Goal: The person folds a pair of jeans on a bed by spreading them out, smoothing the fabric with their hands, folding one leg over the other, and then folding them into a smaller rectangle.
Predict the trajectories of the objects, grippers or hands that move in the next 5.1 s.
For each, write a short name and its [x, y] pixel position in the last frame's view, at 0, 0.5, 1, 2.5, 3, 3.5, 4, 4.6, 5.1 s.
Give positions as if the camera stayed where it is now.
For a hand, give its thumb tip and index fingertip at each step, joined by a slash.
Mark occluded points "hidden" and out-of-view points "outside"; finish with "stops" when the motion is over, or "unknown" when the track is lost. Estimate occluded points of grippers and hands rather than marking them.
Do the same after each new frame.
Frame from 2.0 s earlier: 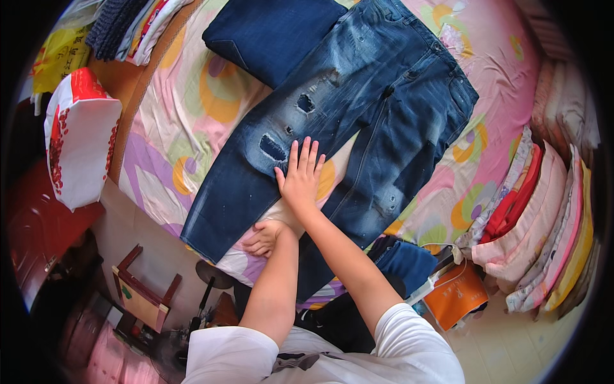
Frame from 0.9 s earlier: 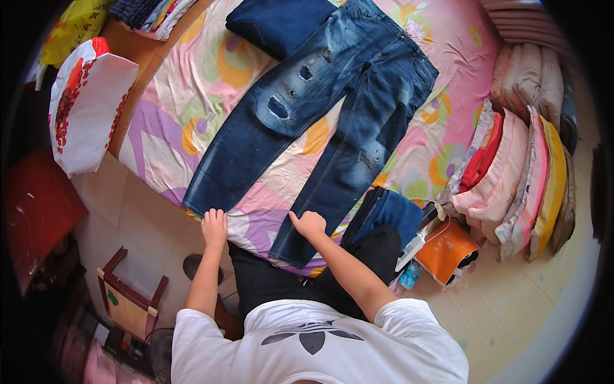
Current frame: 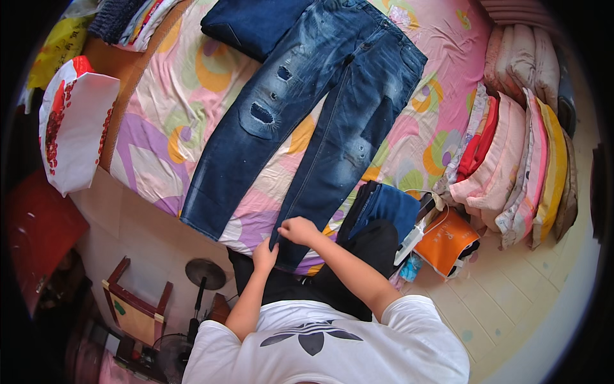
ripped blue jeans: [329, 108] [332, 112] [338, 103] [332, 87] [333, 93] [327, 106] [328, 110] [321, 119] [323, 112]
left hand: [278, 243]/[273, 240] [267, 248]/[265, 255] [285, 191]/[278, 181] [297, 145]/[294, 128] [297, 144]/[294, 125] [297, 139]/[298, 120] [290, 216]/[280, 215] [267, 251]/[260, 253] [283, 260]/[286, 247]
right hand: [281, 229]/[285, 230] [307, 167]/[307, 158] [345, 145]/[356, 126] [364, 34]/[379, 26] [342, 84]/[354, 70] [293, 188]/[305, 166] [311, 230]/[310, 212] [329, 149]/[340, 130] [347, 196]/[349, 190]

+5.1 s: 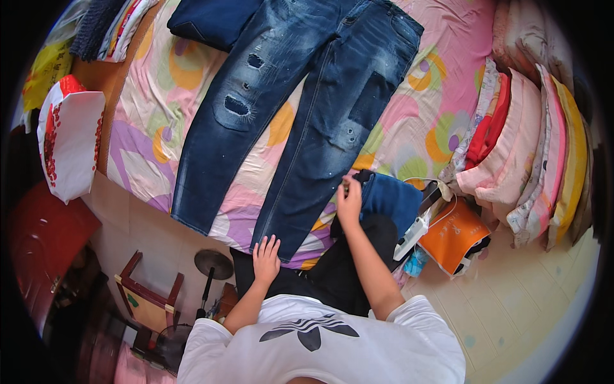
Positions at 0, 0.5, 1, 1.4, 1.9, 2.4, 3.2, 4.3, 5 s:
ripped blue jeans: [312, 96] [310, 89] [322, 83] [266, 86] [276, 87] [283, 74] [280, 69] [251, 99] [251, 111]
left hand: [276, 254]/[278, 240] [335, 197]/[330, 174] [299, 215]/[300, 200] [217, 199]/[223, 194] [207, 186]/[211, 196] [200, 185]/[204, 196] [201, 189]/[204, 199] [209, 185]/[212, 179] [194, 195]/[190, 190]
right hand: [339, 186]/[342, 180] [387, 79]/[395, 85] [414, 58]/[418, 59] outside [292, 31]/[303, 12] outside/[310, 0] outside [204, 200]/[200, 182] [229, 200]/[231, 200]

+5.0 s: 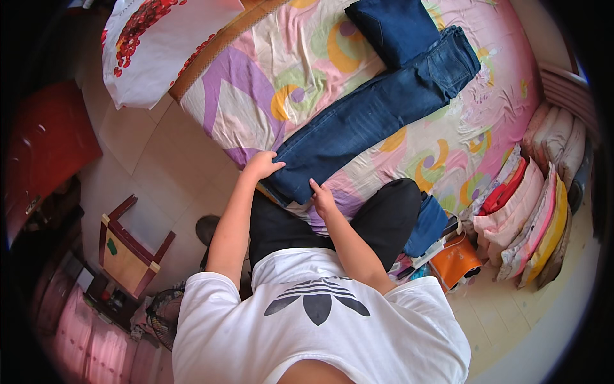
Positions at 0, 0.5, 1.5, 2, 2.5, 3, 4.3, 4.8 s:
ripped blue jeans: [369, 115] [371, 112] [384, 111] [405, 111] [410, 127] [427, 171] hidden [420, 183]
left hand: [285, 163]/[275, 155] [277, 164]/[269, 162] [289, 173]/[282, 179] [322, 183]/[316, 161] [315, 187]/[310, 182] [360, 221]/[346, 220] unknown
right hand: [312, 179]/[309, 180] [334, 137]/[333, 134] [315, 188]/[318, 187] [352, 207]/[359, 201] [338, 226]/[341, 216] [366, 256]/[367, 242] unknown

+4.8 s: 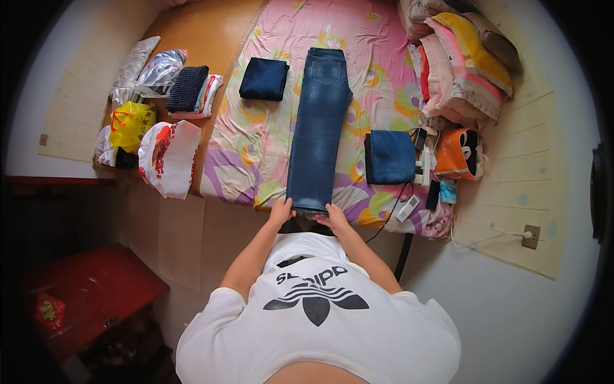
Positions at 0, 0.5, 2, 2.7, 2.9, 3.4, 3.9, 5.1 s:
ripped blue jeans: [319, 125] [320, 139] [327, 114] [315, 141] [320, 145] [322, 146] [322, 142] [329, 122]
left hand: [291, 198]/[294, 208] [298, 224]/[298, 228] [299, 181]/[297, 181] [287, 226]/[284, 228] [291, 226]/[286, 228] [286, 232]/[279, 231] [283, 212]/[291, 219] [311, 124]/[312, 113]
right hand: [326, 203]/[320, 206] [326, 223]/[317, 224] [332, 182]/[327, 185] [316, 230]/[312, 234] [319, 232]/[318, 240] [315, 245]/[315, 252] [329, 170]/[331, 164] [357, 114]/[360, 119]

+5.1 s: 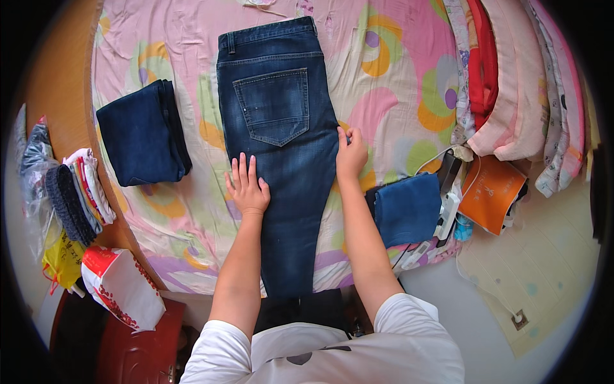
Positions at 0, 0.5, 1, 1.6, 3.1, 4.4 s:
ripped blue jeans: [291, 168] [290, 169] [285, 164] [277, 162] [282, 159] [282, 167]
right hand: [342, 132]/[348, 138] [329, 145]/[351, 129] [293, 78]/[314, 55] [224, 63]/[235, 38] [265, 42]/[271, 21] [215, 97]/[222, 68]

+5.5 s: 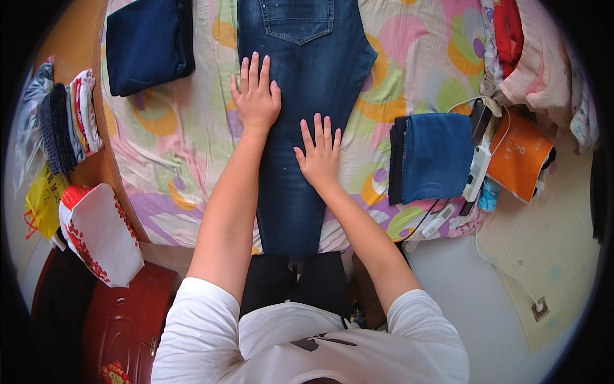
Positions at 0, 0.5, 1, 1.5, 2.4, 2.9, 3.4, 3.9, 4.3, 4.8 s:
ripped blue jeans: [302, 101] [298, 124] [301, 115] [294, 125] [299, 177] [306, 203] [287, 240] [277, 261] [275, 230] [274, 252]
left hand: [273, 83]/[267, 59] [281, 232]/[283, 217] [276, 237]/[265, 232] [278, 254]/[278, 250] [280, 272]/[283, 276] [284, 278]/[288, 279] [270, 294]/[271, 298] [267, 298]/[264, 306] [273, 375]/[273, 373] outside
right hand: [296, 149]/[305, 121] [288, 253]/[289, 235] [309, 244]/[320, 238] [306, 239]/[307, 237] [320, 264]/[313, 266] [329, 280]/[337, 261] [313, 300]/[307, 296] [289, 316]/[299, 312] [297, 295]/[283, 288] [303, 301]/[288, 292]

